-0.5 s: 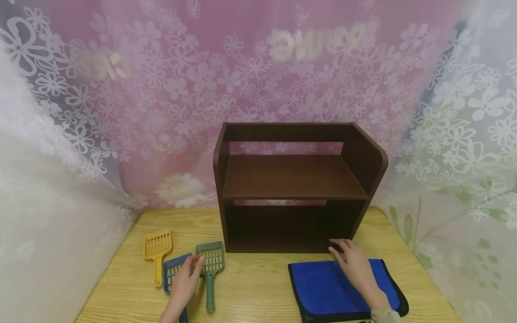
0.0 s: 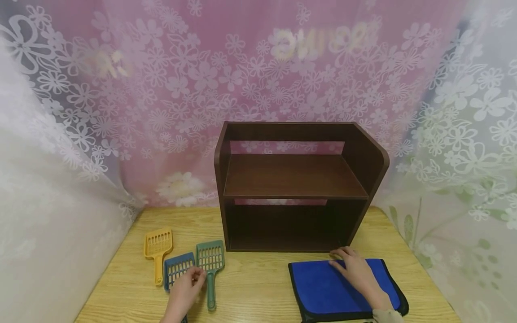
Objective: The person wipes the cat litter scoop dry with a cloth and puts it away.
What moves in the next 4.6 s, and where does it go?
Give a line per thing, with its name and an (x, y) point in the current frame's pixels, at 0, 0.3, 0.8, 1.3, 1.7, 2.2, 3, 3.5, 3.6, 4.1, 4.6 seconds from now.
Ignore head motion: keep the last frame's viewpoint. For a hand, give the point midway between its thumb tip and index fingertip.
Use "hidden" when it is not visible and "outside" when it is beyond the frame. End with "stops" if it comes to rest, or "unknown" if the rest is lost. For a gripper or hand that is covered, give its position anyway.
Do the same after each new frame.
green litter scoop: (211, 267) (211, 267) (212, 267) (211, 267) (212, 266) (212, 264) (203, 260) (205, 262) (206, 263) (226, 271) (238, 268)
blue cloth with black trim: (347, 290) (347, 290) (347, 290) (344, 284) (344, 275) (325, 265) (325, 255) (326, 251) (326, 251) (329, 249) (325, 251)
left hand: (212, 272) (214, 278) (219, 280) (219, 280) (221, 279) (220, 273) (206, 266) (200, 271) (203, 272) (221, 277) (235, 272)
right hand: (334, 257) (333, 262) (335, 266) (342, 259) (343, 248) (336, 237) (340, 232) (341, 230) (342, 229) (348, 225) (344, 226)

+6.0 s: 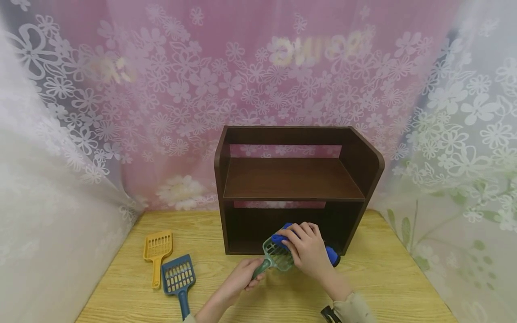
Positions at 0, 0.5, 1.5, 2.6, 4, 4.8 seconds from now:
green litter scoop: (272, 258) (271, 255) (272, 254) (268, 249) (275, 255) (268, 244)
blue cloth with black trim: (317, 247) (310, 238) (311, 237) (308, 235) (305, 247) (310, 261)
left hand: (273, 263) (275, 256) (278, 256) (275, 252) (277, 261) (267, 252)
right hand: (286, 236) (276, 243) (276, 240) (277, 244) (294, 230) (310, 226)

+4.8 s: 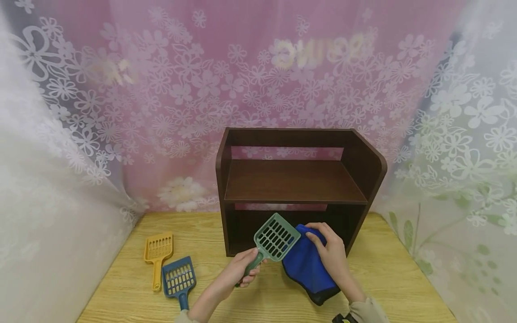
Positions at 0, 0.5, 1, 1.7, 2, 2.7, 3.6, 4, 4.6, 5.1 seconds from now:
green litter scoop: (269, 247) (273, 248) (278, 253) (273, 252) (276, 256) (274, 265) (277, 267) (274, 261) (266, 244) (268, 239)
blue cloth with black trim: (311, 264) (305, 270) (302, 267) (305, 274) (308, 266) (313, 259) (286, 250) (313, 257) (302, 257) (287, 259)
left hand: (268, 255) (271, 257) (275, 259) (270, 259) (271, 263) (264, 268) (267, 268) (262, 264) (263, 251) (268, 246)
right hand: (311, 229) (309, 228) (304, 225) (309, 234) (304, 225) (290, 231) (274, 240) (293, 229) (306, 223) (307, 229)

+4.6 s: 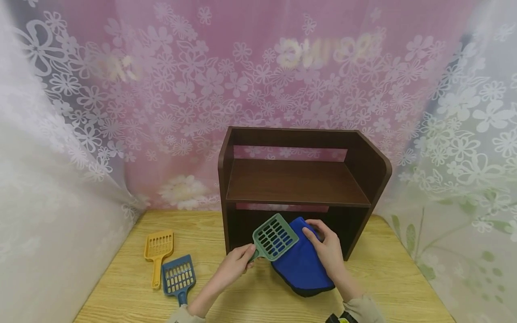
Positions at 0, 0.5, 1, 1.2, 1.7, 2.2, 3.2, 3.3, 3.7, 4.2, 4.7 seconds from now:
green litter scoop: (267, 245) (270, 240) (270, 236) (270, 238) (270, 246) (278, 254) (265, 216) (265, 208) (264, 183) (260, 171) (256, 171)
blue cloth with black trim: (304, 258) (288, 261) (273, 279) (278, 278) (293, 265) (294, 263) (308, 257) stops
left hand: (264, 252) (269, 247) (271, 246) (270, 248) (269, 255) (273, 262) (258, 226) (260, 219) (262, 193) (264, 179) (260, 174)
right hand: (309, 225) (309, 231) (293, 246) (295, 243) (311, 233) (309, 227) (314, 228) (314, 229) (314, 231) stops

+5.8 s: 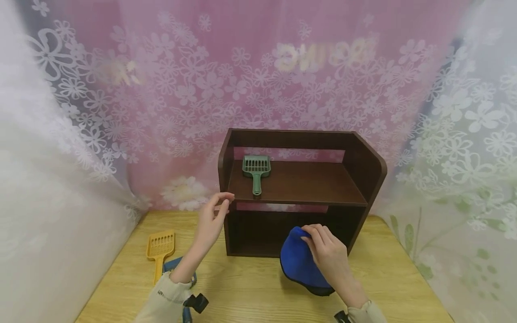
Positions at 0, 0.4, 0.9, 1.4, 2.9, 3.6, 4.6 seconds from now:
blue litter scoop: (178, 270) (178, 270) (178, 270) (178, 270) (201, 268) (231, 255) (256, 247)
blue cloth with black trim: (305, 260) (303, 259) (298, 260) (297, 261) (301, 267) (307, 262) (298, 232)
left hand: (238, 197) (208, 222) (182, 259) (184, 292) (208, 281) (238, 265) (266, 254)
right hand: (307, 231) (305, 232) (301, 233) (300, 235) (298, 237) (304, 229) (276, 239)

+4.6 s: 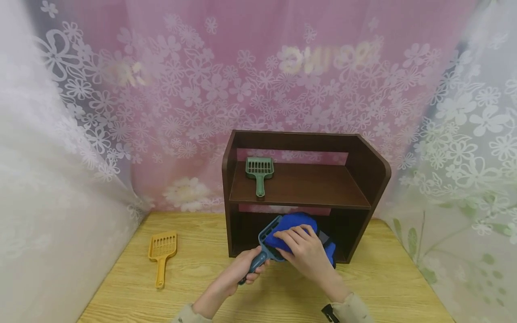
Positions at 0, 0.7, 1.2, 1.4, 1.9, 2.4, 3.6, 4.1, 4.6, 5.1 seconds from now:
blue cloth with black trim: (301, 234) (309, 237) (313, 233) (308, 232) (311, 232) (308, 233) (306, 249) (304, 245) (310, 262) (307, 274)
right hand: (279, 241) (277, 240) (290, 226) (283, 230) (288, 227) (283, 232) (295, 241) (294, 230) (312, 231) (317, 231)

